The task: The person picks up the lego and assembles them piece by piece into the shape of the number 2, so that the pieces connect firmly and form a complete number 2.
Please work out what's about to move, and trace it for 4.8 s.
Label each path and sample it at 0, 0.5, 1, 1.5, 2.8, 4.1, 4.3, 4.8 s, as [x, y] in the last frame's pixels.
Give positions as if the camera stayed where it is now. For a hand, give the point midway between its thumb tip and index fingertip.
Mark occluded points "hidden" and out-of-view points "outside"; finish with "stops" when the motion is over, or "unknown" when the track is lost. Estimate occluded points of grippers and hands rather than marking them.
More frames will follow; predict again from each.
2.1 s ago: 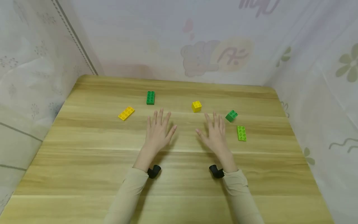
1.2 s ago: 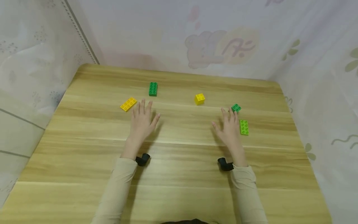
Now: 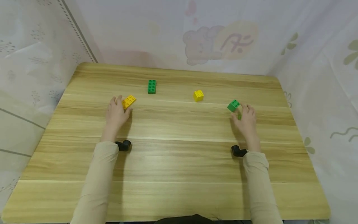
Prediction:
flat yellow rectangular lego plate: [128, 102] [128, 102] [128, 102] [128, 103] [160, 99] [187, 116] [189, 118] [190, 121]
green square lego brick: [233, 106] [233, 106] [233, 106] [233, 107] [234, 106] [233, 96] [234, 96] [230, 94]
left hand: [119, 101] [120, 104] [120, 105] [120, 106] [152, 100] [180, 117] [181, 119] [183, 121]
right hand: [234, 108] [234, 106] [230, 105] [231, 106] [230, 107] [229, 97] [230, 96] [226, 95]

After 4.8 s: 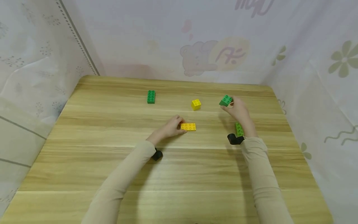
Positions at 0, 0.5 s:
green square lego brick: [225, 101] [220, 95]
right hand: [222, 102] [216, 96]

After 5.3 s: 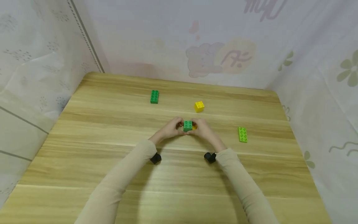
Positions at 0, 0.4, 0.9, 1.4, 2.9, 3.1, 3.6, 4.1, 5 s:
flat lime green lego plate: [243, 134] [243, 134] [243, 134] [243, 134] [242, 124] [244, 121] [239, 110] [233, 99] [211, 96]
right hand: [183, 129] [189, 127] [208, 122] [234, 127] [239, 124] [241, 122] [236, 111] [230, 100] [207, 97]

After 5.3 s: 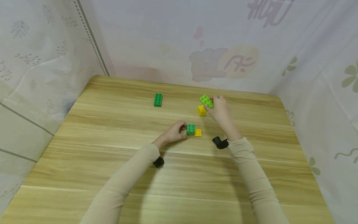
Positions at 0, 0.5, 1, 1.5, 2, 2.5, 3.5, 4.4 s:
flat lime green lego plate: [207, 101] [199, 109] [195, 116] [195, 122] [195, 126] stops
right hand: [203, 103] [194, 110] [191, 118] [190, 123] [190, 127] [190, 128] [191, 130] [193, 129]

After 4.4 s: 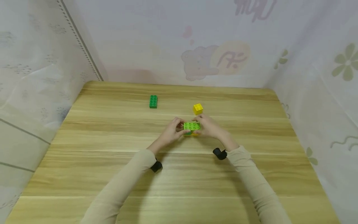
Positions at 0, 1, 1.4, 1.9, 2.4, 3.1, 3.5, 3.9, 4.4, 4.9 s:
yellow square lego brick: [198, 109] [198, 109] [198, 110] [200, 109] [212, 99] [205, 100] [198, 114] [197, 120] [198, 122] [197, 123]
right hand: [189, 127] [194, 110] [192, 109] [193, 110] [205, 99] [199, 100] [193, 116] [191, 122] [191, 124] [191, 126]

